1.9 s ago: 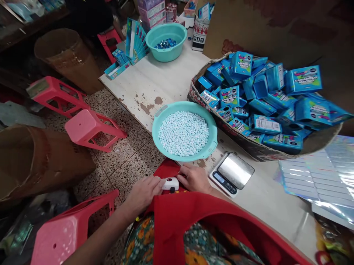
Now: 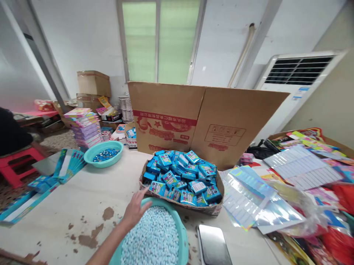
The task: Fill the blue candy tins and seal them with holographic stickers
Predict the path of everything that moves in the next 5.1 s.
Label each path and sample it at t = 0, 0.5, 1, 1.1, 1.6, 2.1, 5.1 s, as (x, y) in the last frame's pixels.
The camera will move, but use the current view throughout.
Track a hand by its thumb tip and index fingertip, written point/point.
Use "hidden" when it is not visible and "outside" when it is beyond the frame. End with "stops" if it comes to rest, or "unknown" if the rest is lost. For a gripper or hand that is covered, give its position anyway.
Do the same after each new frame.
left hand: (149, 201)/(150, 189) (187, 150)/(181, 146) (192, 169)/(186, 162) (193, 175)/(188, 167) (171, 222)/(165, 208) (184, 238)/(180, 231) (179, 243)/(176, 241)

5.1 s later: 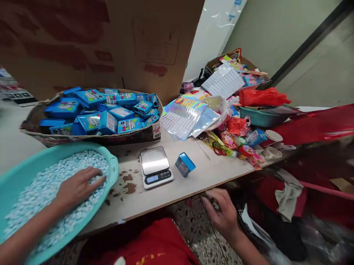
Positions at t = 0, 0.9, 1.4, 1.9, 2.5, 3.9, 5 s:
blue candy tin: (185, 164) (208, 182) (164, 175) (56, 181) (49, 187) (60, 170) (43, 179)
right hand: (207, 204)/(207, 197) (214, 191)/(213, 180) (155, 190)/(155, 177) (46, 194)/(61, 176) (47, 194)/(55, 180) (62, 177)/(74, 162) (36, 190)/(50, 176)

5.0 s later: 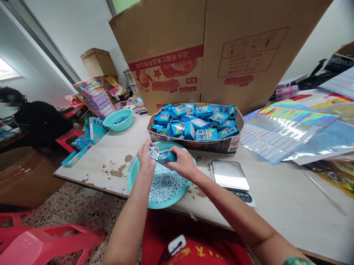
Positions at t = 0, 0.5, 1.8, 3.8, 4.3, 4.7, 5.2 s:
blue candy tin: (167, 157) (167, 155) (189, 158) (233, 166) stops
blue candy tin: hidden hidden hidden (177, 149) (167, 159) (176, 157) (173, 152)
left hand: (152, 139)/(151, 144) (154, 136)/(155, 141) (180, 171)/(175, 167) (154, 153)/(154, 154) (156, 156)/(154, 156) (156, 146)/(155, 148) (152, 147)/(151, 150)
right hand: (164, 162)/(168, 156) (166, 160)/(169, 154) (195, 161)/(199, 153) (179, 145)/(184, 142) (170, 169)/(173, 158) (173, 162)/(175, 154) (168, 157)/(175, 148)

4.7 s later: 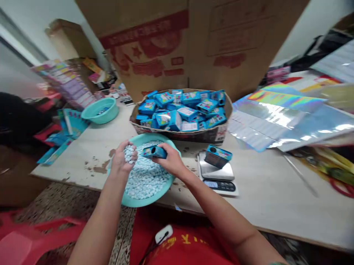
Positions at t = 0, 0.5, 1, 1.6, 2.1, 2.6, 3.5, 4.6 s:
blue candy tin: (154, 153) (151, 147) (145, 163) (144, 155) (143, 154) (146, 153) (150, 153) (146, 149)
left hand: (131, 142)/(130, 144) (127, 143)/(126, 146) (130, 142)/(130, 145) (126, 135)/(128, 139) (126, 133)/(130, 138) (126, 131)/(133, 133) (133, 145)/(133, 147) (129, 130)/(131, 137)
right hand: (150, 159)/(154, 149) (145, 153)/(154, 143) (142, 162)/(146, 147) (139, 162)/(142, 152) (139, 160)/(142, 150) (141, 159)/(145, 148) (147, 160)/(149, 150) (142, 155)/(145, 146)

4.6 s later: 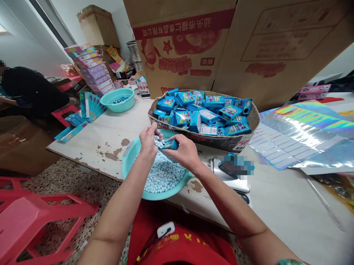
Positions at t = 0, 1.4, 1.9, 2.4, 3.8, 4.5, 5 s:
blue candy tin: (169, 145) (167, 148) (190, 160) (311, 212) (299, 205) stops
right hand: (165, 151)/(168, 142) (164, 152)/(166, 143) (193, 166)/(196, 151) (311, 212)/(326, 207) (301, 208)/(313, 206) stops

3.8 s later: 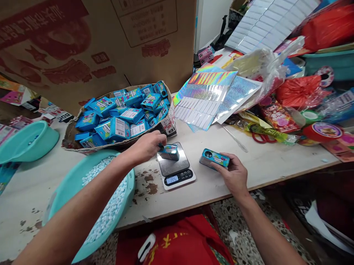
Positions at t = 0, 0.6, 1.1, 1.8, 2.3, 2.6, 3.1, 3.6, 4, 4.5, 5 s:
blue candy tin: (169, 152) (169, 152) (169, 152) (169, 152) (169, 152) (169, 152) (169, 152) (169, 152) (171, 152) (113, 172) (35, 199)
blue candy tin: (215, 160) (214, 161) (214, 161) (214, 161) (214, 161) (214, 161) (214, 161) (214, 161) (213, 162) (176, 150) (170, 154)
left hand: (159, 147)/(165, 148) (143, 148)/(145, 146) (108, 185)/(107, 185) (146, 153)/(146, 155) (158, 148)/(162, 145) (122, 159)/(122, 159) (114, 189)/(114, 186) (108, 186)/(108, 184) (165, 156)/(166, 145) unknown
right hand: (213, 164)/(220, 155) (212, 164)/(220, 155) (212, 164)/(220, 155) (212, 164)/(220, 155) (212, 165)/(220, 156) (212, 164)/(220, 156) (212, 164)/(220, 156) (211, 164)/(220, 155) (210, 167)/(216, 159) (172, 157)/(178, 149) (193, 154)/(196, 143)

